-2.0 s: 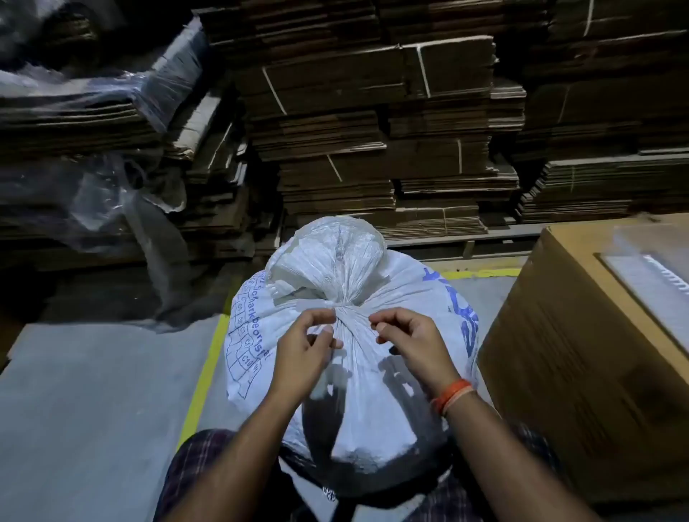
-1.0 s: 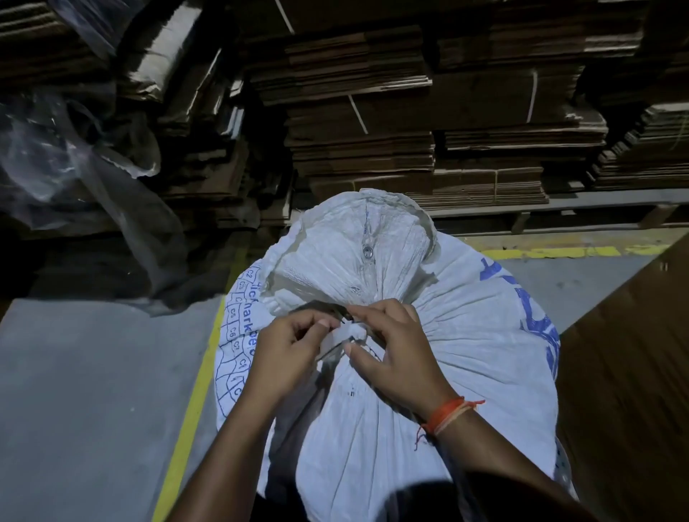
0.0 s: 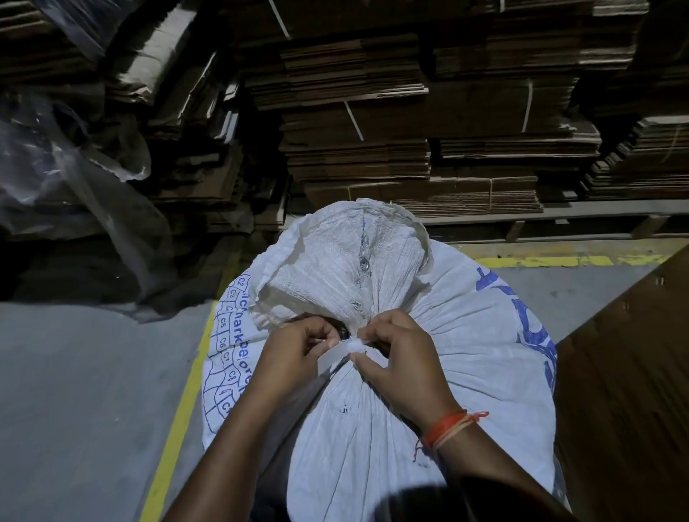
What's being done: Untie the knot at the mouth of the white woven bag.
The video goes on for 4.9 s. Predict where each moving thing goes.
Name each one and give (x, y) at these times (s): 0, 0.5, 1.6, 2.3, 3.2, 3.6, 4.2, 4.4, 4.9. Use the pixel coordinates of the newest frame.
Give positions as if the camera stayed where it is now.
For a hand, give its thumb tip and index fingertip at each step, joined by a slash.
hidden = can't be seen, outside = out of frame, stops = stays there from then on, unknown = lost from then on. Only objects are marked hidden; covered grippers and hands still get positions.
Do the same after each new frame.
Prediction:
left hand: (334, 342)/(336, 349) (336, 344)/(340, 347) (345, 344)/(344, 353) (350, 343)/(353, 351) (339, 346)/(340, 355) (340, 343)/(343, 352) (345, 342)/(346, 353) (351, 341)/(351, 357) (345, 346)/(349, 353)
right hand: (354, 353)/(358, 339) (358, 356)/(363, 344) (359, 358)/(361, 352) (357, 358)/(358, 349) (360, 360)/(363, 352) stops

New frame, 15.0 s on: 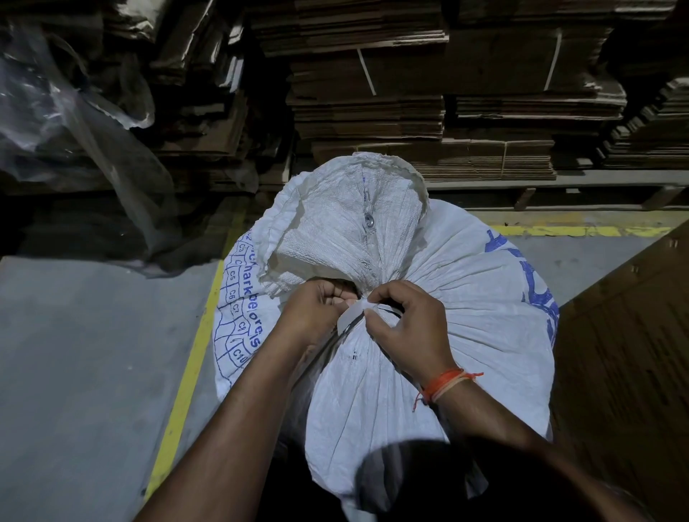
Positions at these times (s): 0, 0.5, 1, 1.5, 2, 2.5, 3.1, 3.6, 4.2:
left hand: (353, 302)/(354, 304) (352, 301)/(352, 302) (354, 289)/(358, 307) (358, 304)/(359, 300) (363, 303)/(360, 300) (361, 302)/(360, 300) (364, 302)/(352, 293) (372, 304)/(369, 264) (357, 301)/(355, 300)
right hand: (371, 312)/(372, 305) (369, 311)/(371, 304) (368, 311)/(370, 305) (366, 308)/(380, 309) (381, 320)/(393, 322) (384, 296)/(398, 323) (397, 309)/(394, 310) (391, 314)/(393, 316) (394, 318)/(393, 318)

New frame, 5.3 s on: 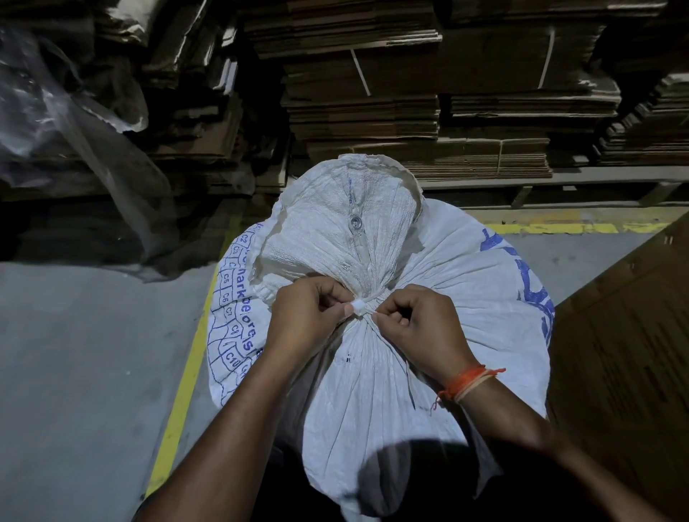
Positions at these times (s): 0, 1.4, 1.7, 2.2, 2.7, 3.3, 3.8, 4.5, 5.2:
right hand: (379, 317)/(383, 322) (378, 321)/(385, 326) (377, 321)/(383, 325) (382, 321)/(383, 322) (377, 318)/(379, 324) (383, 317)/(385, 325) (394, 323)/(392, 327) (391, 320)/(394, 327) (377, 320)/(380, 321)

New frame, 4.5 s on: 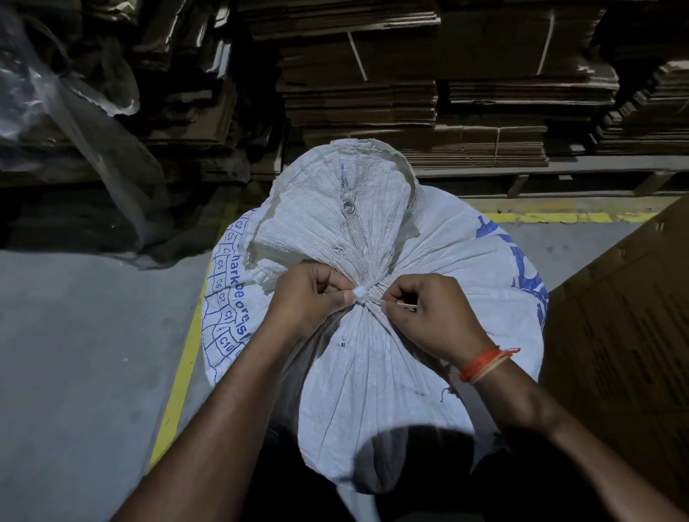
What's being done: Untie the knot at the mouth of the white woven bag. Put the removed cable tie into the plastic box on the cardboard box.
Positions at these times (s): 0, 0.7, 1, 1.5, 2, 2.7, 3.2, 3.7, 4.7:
white cable tie: (368, 296) (362, 295) (364, 294) (366, 290) (366, 287) (362, 297) (399, 316) (452, 336) (538, 324)
left hand: (353, 298)/(350, 296) (352, 300)/(351, 297) (352, 299)/(351, 295) (351, 299)/(350, 297) (354, 295)/(352, 293) (357, 294)/(359, 298) (329, 295)/(332, 299) (413, 327)/(436, 298) (466, 283)/(506, 278)
right hand: (386, 304)/(388, 310) (372, 304)/(375, 305) (379, 303)/(382, 307) (387, 287)/(375, 278) (377, 285)/(375, 273) (361, 293)/(375, 301) (433, 327)/(431, 322) (473, 377)/(468, 372) (586, 371)/(578, 352)

